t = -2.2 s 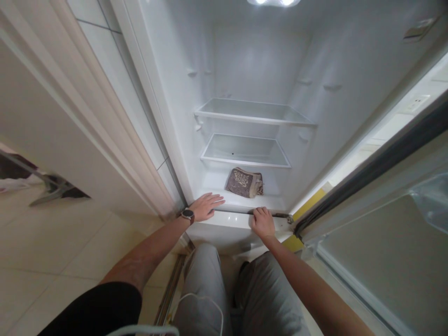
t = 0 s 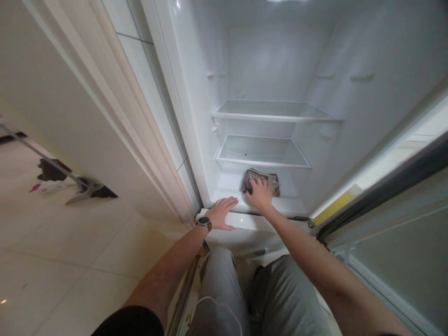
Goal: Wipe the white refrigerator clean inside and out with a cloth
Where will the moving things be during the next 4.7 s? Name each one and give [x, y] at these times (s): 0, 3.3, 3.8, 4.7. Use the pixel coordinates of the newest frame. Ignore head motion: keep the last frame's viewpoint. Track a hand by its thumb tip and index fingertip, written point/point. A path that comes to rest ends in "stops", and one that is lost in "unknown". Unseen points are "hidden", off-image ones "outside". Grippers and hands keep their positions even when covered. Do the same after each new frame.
brown patterned cloth: [260, 183] [269, 173] [238, 178] [278, 187]
right hand: [249, 193]/[250, 184] [262, 170]/[263, 165] [231, 186]/[227, 176] [265, 191]/[265, 182]

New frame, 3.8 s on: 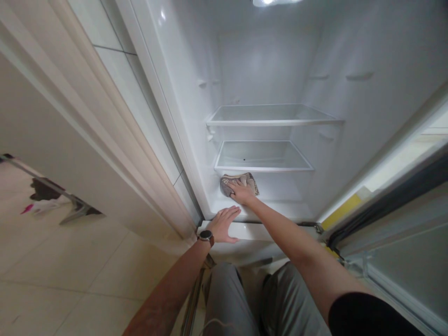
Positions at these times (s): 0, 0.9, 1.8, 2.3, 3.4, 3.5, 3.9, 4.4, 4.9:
brown patterned cloth: [239, 185] [281, 191] [263, 196] hidden [289, 199] [289, 200] [289, 203] [269, 203] [260, 200]
left hand: [238, 242]/[241, 211] [237, 240]/[242, 210] [239, 240]/[247, 226] [236, 239]/[242, 231] [237, 239]/[240, 210] stops
right hand: [232, 194]/[227, 184] [268, 196]/[267, 187] [249, 208]/[247, 195] unknown

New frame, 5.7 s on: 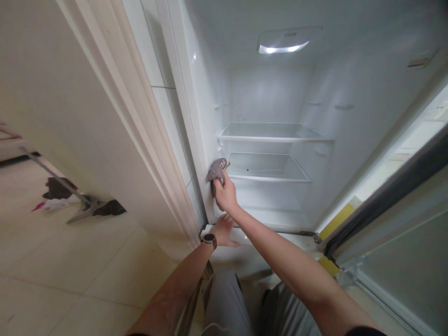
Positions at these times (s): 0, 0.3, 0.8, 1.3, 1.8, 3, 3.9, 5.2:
brown patterned cloth: [218, 173] [214, 137] [220, 163] [225, 159] [219, 168] [223, 192] [225, 196] [226, 196]
right hand: [215, 183]/[213, 176] [209, 149]/[211, 136] [217, 161]/[218, 153] [224, 148]/[225, 144] [217, 164]/[216, 160] [219, 193]/[220, 185] [226, 200]/[223, 191] [227, 201]/[223, 195]

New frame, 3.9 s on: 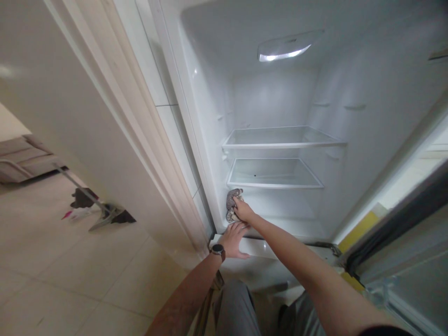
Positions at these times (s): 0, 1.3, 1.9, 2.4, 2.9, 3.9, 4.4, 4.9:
brown patterned cloth: [234, 203] [234, 204] [234, 203] [234, 204] [234, 204] [232, 204] [224, 183] [226, 169]
right hand: [235, 207]/[232, 198] [235, 208]/[231, 202] [235, 209]/[231, 203] [235, 209]/[231, 203] [235, 209]/[231, 202] [232, 205]/[232, 197] [222, 186]/[223, 177] [223, 168]/[226, 161]

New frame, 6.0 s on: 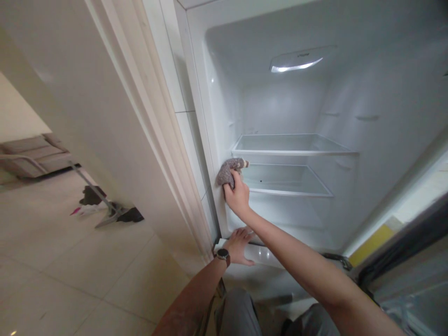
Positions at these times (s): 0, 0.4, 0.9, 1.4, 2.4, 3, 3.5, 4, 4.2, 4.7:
brown patterned cloth: [230, 174] [231, 174] [230, 153] [232, 192] [288, 206] [308, 203] [299, 190] [302, 203] [303, 209] [306, 217]
right hand: [228, 184]/[227, 171] [229, 172]/[230, 162] [226, 162]/[229, 150] [232, 205]/[230, 199] [284, 212]/[281, 212] [303, 205]/[302, 202] [292, 194]/[291, 190] unknown

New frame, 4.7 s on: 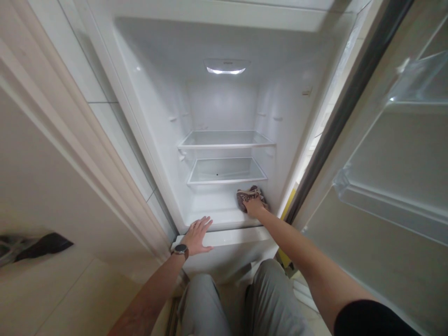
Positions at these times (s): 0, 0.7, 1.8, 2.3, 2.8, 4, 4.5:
brown patterned cloth: [252, 199] [252, 200] hidden [275, 176] hidden [280, 143] [279, 151]

